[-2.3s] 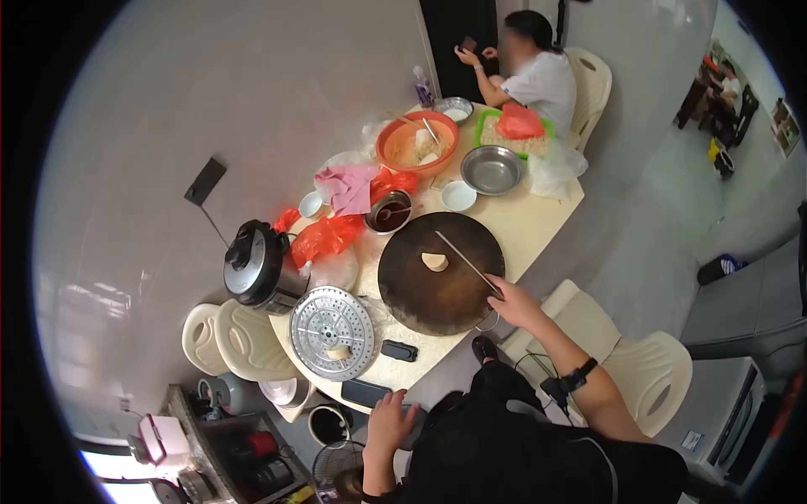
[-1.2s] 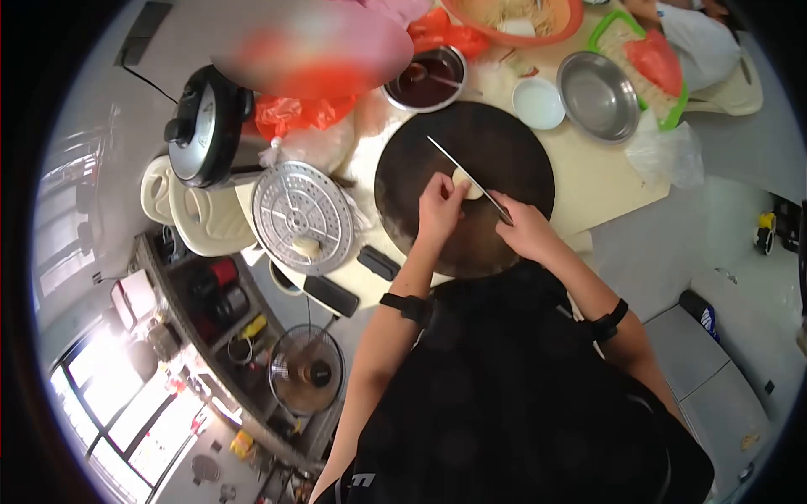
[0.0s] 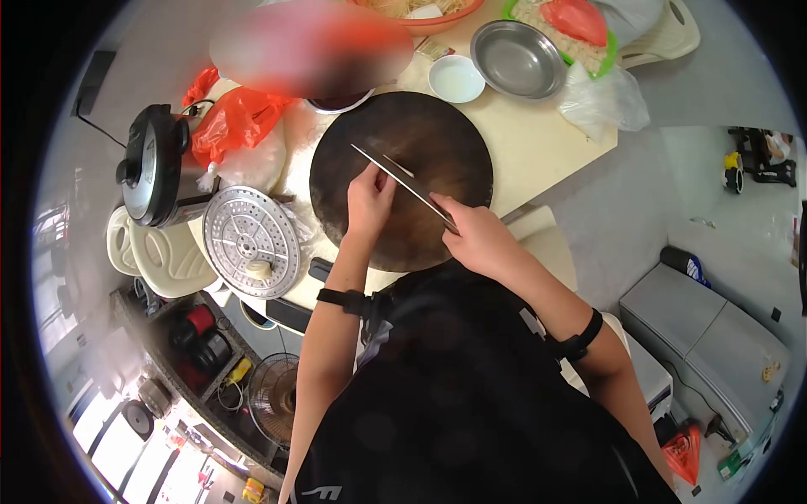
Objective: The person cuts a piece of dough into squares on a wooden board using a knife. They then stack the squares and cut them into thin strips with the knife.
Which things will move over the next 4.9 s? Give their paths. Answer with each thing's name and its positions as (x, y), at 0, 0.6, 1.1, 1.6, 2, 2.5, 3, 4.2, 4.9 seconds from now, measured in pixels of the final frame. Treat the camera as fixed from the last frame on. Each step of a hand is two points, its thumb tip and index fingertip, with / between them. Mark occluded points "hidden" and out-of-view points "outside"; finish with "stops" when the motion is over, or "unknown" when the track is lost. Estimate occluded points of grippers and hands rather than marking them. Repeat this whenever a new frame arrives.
right hand: (450, 233)/(437, 196) (456, 232)/(443, 198) (461, 235)/(450, 204) (456, 220)/(446, 203) (452, 211)/(440, 186) (448, 213)/(439, 192) (455, 232)/(448, 205) (436, 209)/(431, 202) (441, 221)/(439, 211)

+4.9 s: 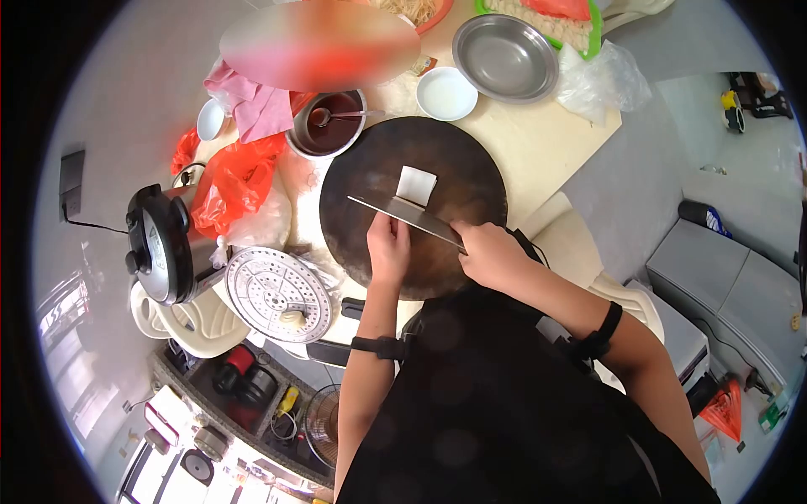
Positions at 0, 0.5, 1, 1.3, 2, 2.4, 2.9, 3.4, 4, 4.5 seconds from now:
steel cleaver knife: (407, 215) (419, 227) (424, 226) (422, 225) (413, 220) (422, 231) (421, 231) (410, 215) (413, 200) (410, 232)
right hand: (467, 253)/(464, 242) (476, 266)/(476, 255) (479, 268)/(478, 258) (477, 264)/(477, 258) (469, 256)/(459, 236) (478, 269)/(472, 255) (476, 272)/(471, 253) (460, 255)/(461, 241) (456, 239)/(461, 236) (469, 264)/(473, 251)

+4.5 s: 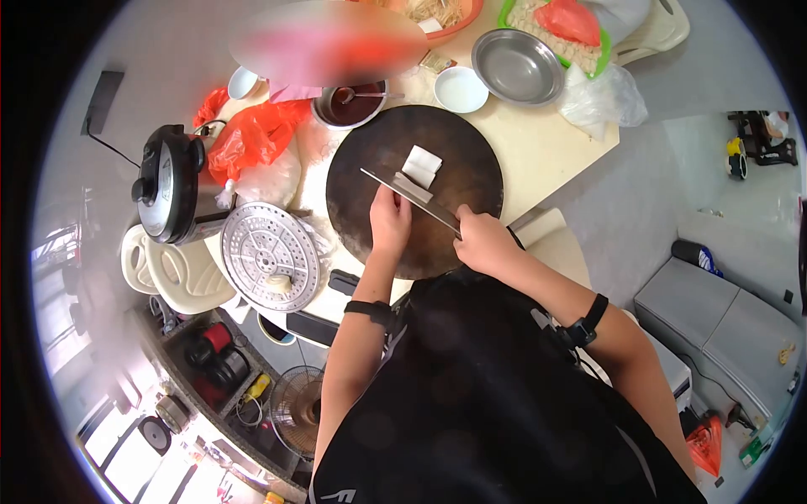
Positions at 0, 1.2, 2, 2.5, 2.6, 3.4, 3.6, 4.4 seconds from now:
steel cleaver knife: (411, 199) (444, 220) (486, 194) (422, 188) (417, 190) (407, 202) (408, 205) (423, 210)
left hand: (404, 192)/(399, 189) (418, 210)/(407, 165) (402, 142)/(395, 130) (408, 183)/(402, 188) (406, 185)/(399, 195) (402, 192)/(399, 192) (400, 194)/(397, 191) (403, 194)/(401, 184)
right hand: (462, 237)/(467, 227) (507, 246)/(483, 215) (516, 259)/(519, 233) (452, 230)/(448, 209) (450, 235)/(445, 213) (444, 253)/(438, 223) (444, 254)/(439, 223) (462, 260)/(453, 233)

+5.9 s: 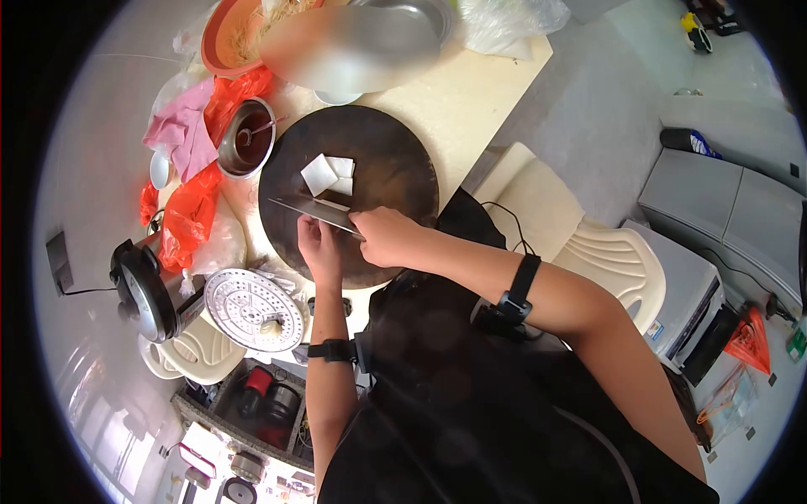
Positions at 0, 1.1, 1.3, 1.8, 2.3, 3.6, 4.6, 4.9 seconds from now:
steel cleaver knife: (319, 213) (340, 216) (343, 215) (348, 223) (341, 227) (345, 235) (347, 223) (327, 214)
right hand: (371, 241)/(362, 226) (397, 247)/(384, 231) (395, 241)/(378, 220) (411, 251)/(393, 228) (399, 260)/(384, 237) (410, 269)/(393, 240) (404, 250)/(389, 235) (383, 240)/(372, 229)

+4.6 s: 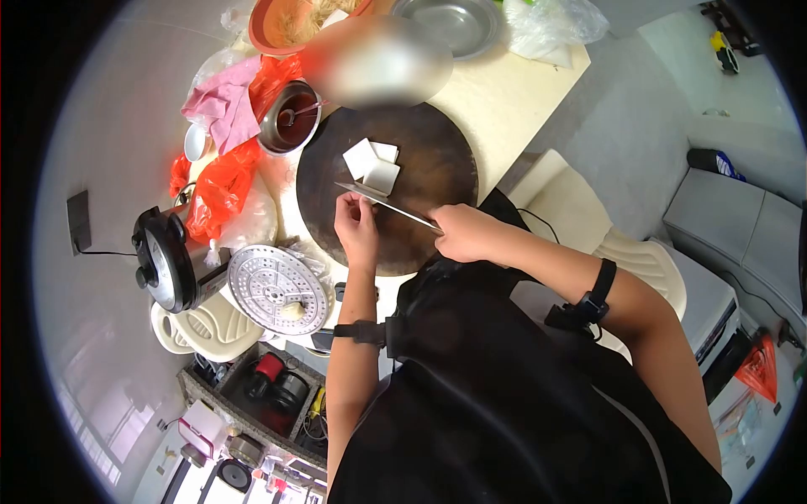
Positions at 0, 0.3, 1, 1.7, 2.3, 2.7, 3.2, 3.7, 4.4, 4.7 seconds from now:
steel cleaver knife: (388, 205) (369, 196) (376, 172) (376, 216) (383, 218) (384, 218) (385, 217) (362, 194) (378, 198) (362, 201)
right hand: (443, 237)/(429, 222) (422, 226)/(412, 215) (421, 213)/(419, 212) (432, 248)/(419, 224) (440, 253)/(429, 228) (444, 253)/(430, 228) (444, 250)/(431, 226) (414, 224)/(409, 216) (427, 225)/(412, 207) (418, 235)/(406, 212)

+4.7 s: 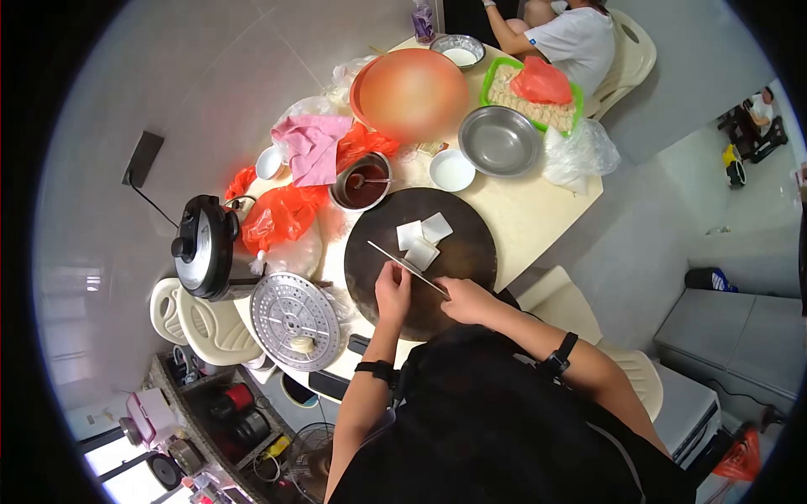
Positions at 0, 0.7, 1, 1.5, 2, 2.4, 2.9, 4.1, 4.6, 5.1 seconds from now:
steel cleaver knife: (407, 267) (415, 276) (416, 277) (417, 279) (417, 280) (419, 275) (417, 277) (420, 284) (413, 275) (412, 274)
right hand: (444, 304)/(438, 285) (453, 314)/(447, 294) (454, 314)/(448, 296) (454, 316)/(449, 297) (456, 317)/(450, 295) (456, 312)/(453, 294) (449, 316)/(448, 295) (459, 320)/(454, 302) (452, 313)/(447, 295) (447, 307)/(443, 289)

